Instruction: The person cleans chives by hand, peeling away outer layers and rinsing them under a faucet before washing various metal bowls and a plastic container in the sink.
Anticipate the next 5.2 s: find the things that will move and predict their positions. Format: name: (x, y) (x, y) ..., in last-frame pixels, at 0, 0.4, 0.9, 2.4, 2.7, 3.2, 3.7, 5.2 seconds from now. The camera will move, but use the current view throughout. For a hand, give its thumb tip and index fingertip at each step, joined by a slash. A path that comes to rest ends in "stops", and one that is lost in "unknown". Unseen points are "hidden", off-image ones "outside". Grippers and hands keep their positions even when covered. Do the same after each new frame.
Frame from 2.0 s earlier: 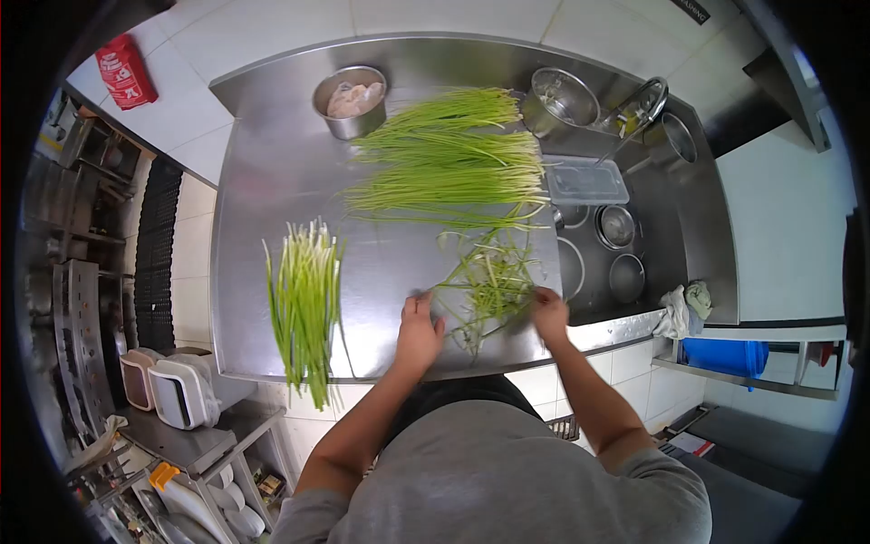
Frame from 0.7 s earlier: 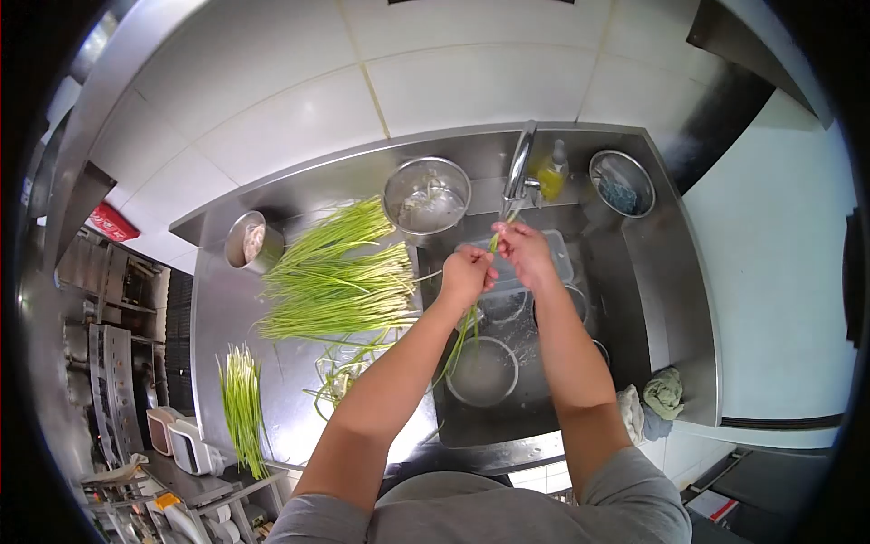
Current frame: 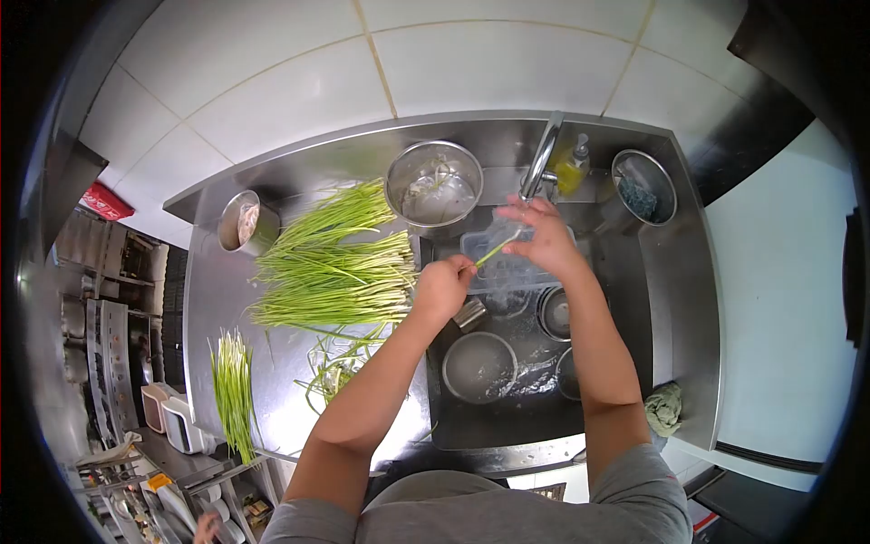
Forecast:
small bunch of green chives: (476, 267) (465, 267) (425, 261) (454, 274) (429, 267) (436, 282) (451, 288) (515, 238)
left hand: (473, 271)/(468, 268) (474, 267)/(469, 262) (430, 258)/(429, 256) (460, 272)/(461, 276) (432, 265)/(437, 270) (437, 285)/(439, 287) (451, 297)/(449, 293) (511, 205)/(507, 190)
right hand: (506, 249)/(503, 219) (487, 261)/(486, 252) (540, 222)/(539, 222) (474, 267)/(474, 262) (479, 208)/(470, 187) (484, 204)/(473, 200) (466, 238)/(456, 243) (508, 237)/(501, 242)

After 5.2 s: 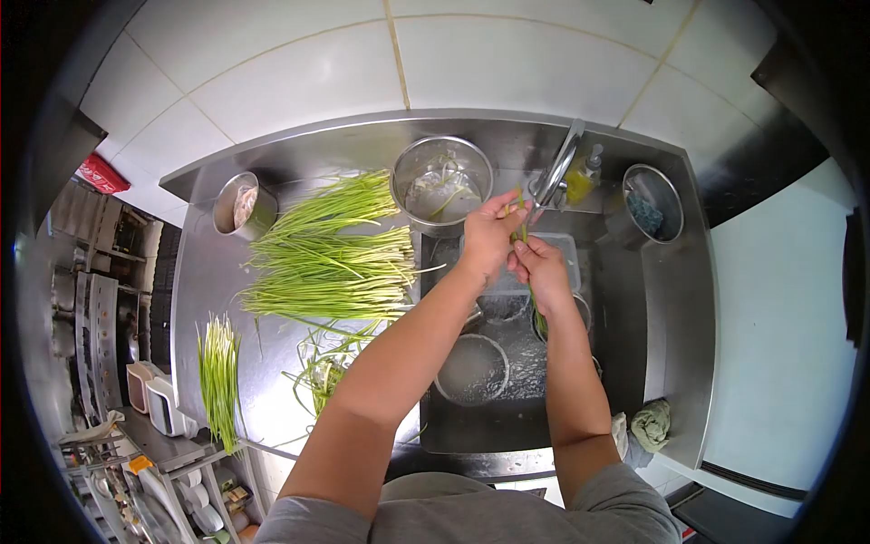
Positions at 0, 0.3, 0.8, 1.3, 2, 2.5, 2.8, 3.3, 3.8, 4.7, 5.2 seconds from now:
small bunch of green chives: (523, 245) (527, 259) (537, 261) (513, 244) (493, 251) (516, 251) (506, 240) (518, 249) (350, 329) (154, 385) hidden
left hand: (522, 211)/(519, 195) (527, 229)/(529, 234) (465, 301)/(459, 290) (500, 200)/(505, 204) (497, 231)/(502, 236) (522, 244)/(524, 241) (506, 218)/(509, 216) (524, 233)/(524, 231) (371, 325)/(374, 319) (145, 375)/(151, 370) (255, 433)/(247, 415)
right hand: (516, 243)/(508, 247) (523, 241)/(516, 248) (536, 242)/(528, 242) (513, 233)/(505, 234) (528, 239)/(525, 246) (524, 260)/(525, 259) (510, 259)/(515, 252) (512, 268)/(507, 269) (496, 337)/(491, 342) (289, 426)/(296, 422) (429, 422)/(437, 414)

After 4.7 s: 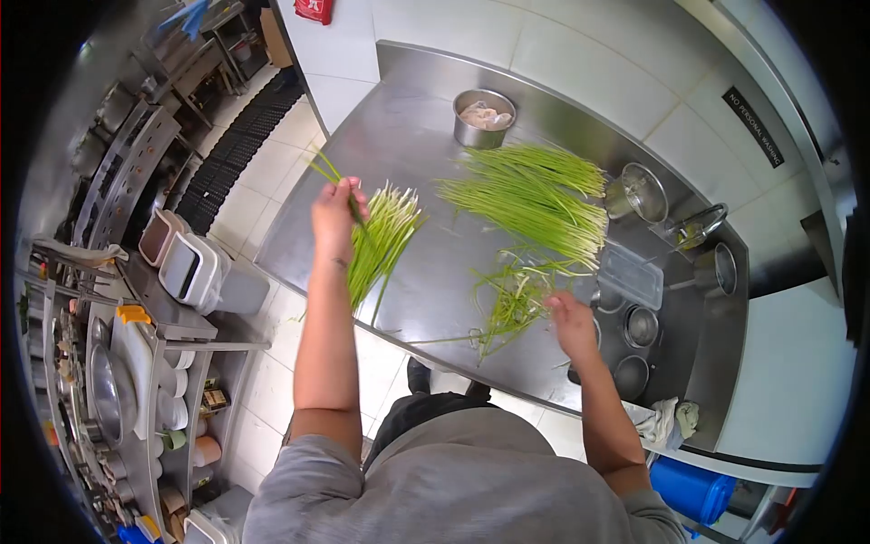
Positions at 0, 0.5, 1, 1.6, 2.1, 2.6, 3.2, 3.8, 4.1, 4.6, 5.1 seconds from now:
long chive with a thin white tip: hidden hidden hidden hidden hidden (568, 277) (598, 231) (576, 210) (481, 204) (335, 192) (413, 197)
left hand: (347, 179)/(357, 181) (418, 317)/(415, 294) (467, 290)/(476, 282) (537, 314)/(540, 306) (542, 322)/(543, 313) (574, 279)/(567, 271) (611, 230)/(604, 218) (586, 191)/(586, 183) (423, 142)/(435, 131) (302, 147)/(317, 134) (394, 172)/(419, 164)
right hand: (554, 300)/(551, 300) (570, 358)/(576, 354) (563, 295)/(570, 285) (561, 307)/(558, 305) (551, 322)/(550, 319) (574, 282)/(573, 271) (597, 260)/(584, 251) (589, 252)/(575, 248) (558, 276)/(551, 270) (561, 256)/(562, 253) (432, 257)/(434, 227)

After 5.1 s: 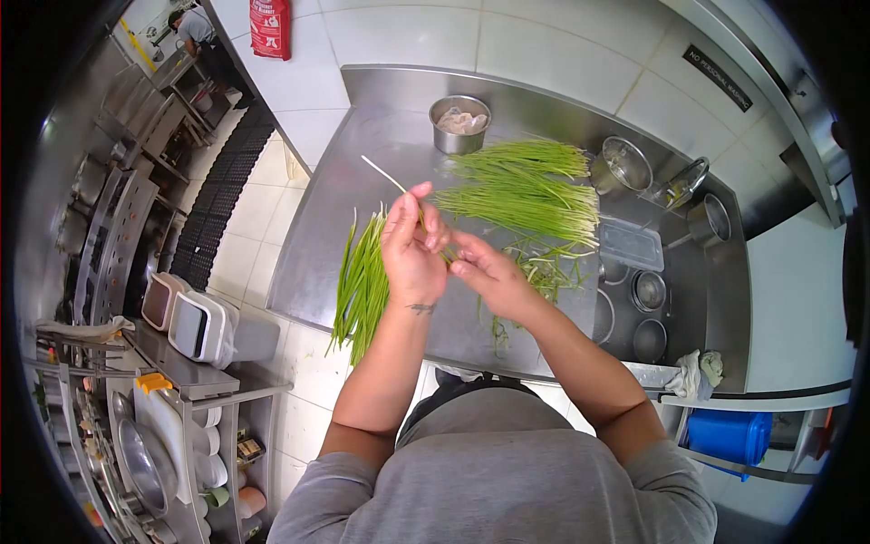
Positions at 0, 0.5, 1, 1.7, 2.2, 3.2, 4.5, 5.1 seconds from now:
long chive with a thin white tip: (424, 218) (373, 254) (369, 259) hidden hidden hidden hidden hidden
short thin chive stalk: hidden hidden hidden hidden (578, 271) (605, 261) (627, 237) (403, 262)
left hand: (404, 197)/(425, 186) (304, 212)/(318, 195) (274, 222)/(283, 206) (317, 117)/(309, 89) (369, 107)/(360, 89) (609, 284)/(603, 283) (615, 256)/(606, 248) (424, 250)/(420, 252)
right hand: (453, 270)/(447, 241) (481, 299)/(481, 290) (499, 286)/(502, 282) (570, 270)/(578, 258) (579, 279)/(584, 269) (608, 251)/(600, 244) (652, 218)/(649, 216) (583, 248)/(579, 247)

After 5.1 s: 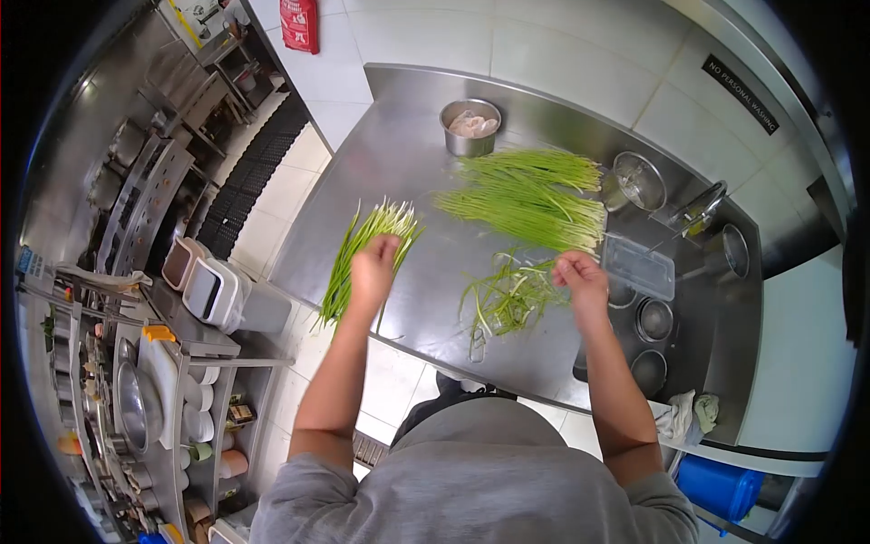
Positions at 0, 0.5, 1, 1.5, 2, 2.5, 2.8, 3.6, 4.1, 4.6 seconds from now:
few chives with thick white ends: hidden hidden hidden (610, 207) (583, 267) (530, 273) (562, 269) (531, 276) (537, 283) (558, 286)
left hand: (398, 243)/(396, 245) (463, 347)/(460, 338) (484, 324)/(482, 319) (611, 211)/(610, 192) (587, 272)/(574, 279) (534, 276)/(527, 285) (567, 275)/(556, 283) (536, 282)/(527, 290) (542, 289)/(533, 300) (561, 293)/(552, 303)
right hand: (560, 260)/(557, 259) (512, 335)/(511, 333) (588, 257)/(588, 249) (626, 209)/(625, 200) (599, 262)/(600, 262) (576, 278)/(571, 264) (590, 254)/(584, 257) (561, 286)/(558, 279) (585, 265)/(582, 263) (575, 296)/(574, 289)

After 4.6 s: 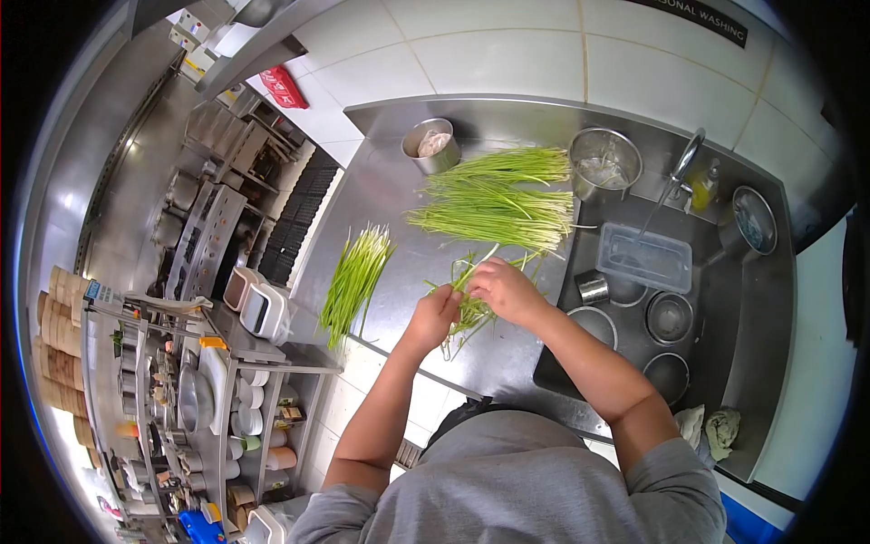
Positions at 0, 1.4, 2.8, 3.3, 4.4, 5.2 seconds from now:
few chives with thick white ends: (455, 288) (443, 291) (443, 284) (441, 287) (416, 293) (439, 294)
left hand: (458, 295)/(456, 305) (444, 302)/(438, 310) (445, 289)/(446, 296) (445, 289)/(447, 295) (428, 294)/(425, 305) (449, 304)/(447, 308)
right hand: (473, 297)/(473, 290) (464, 294)/(463, 289) (458, 275)/(459, 277) (467, 272)/(468, 276) (479, 289)/(477, 279) (462, 290)/(459, 282)

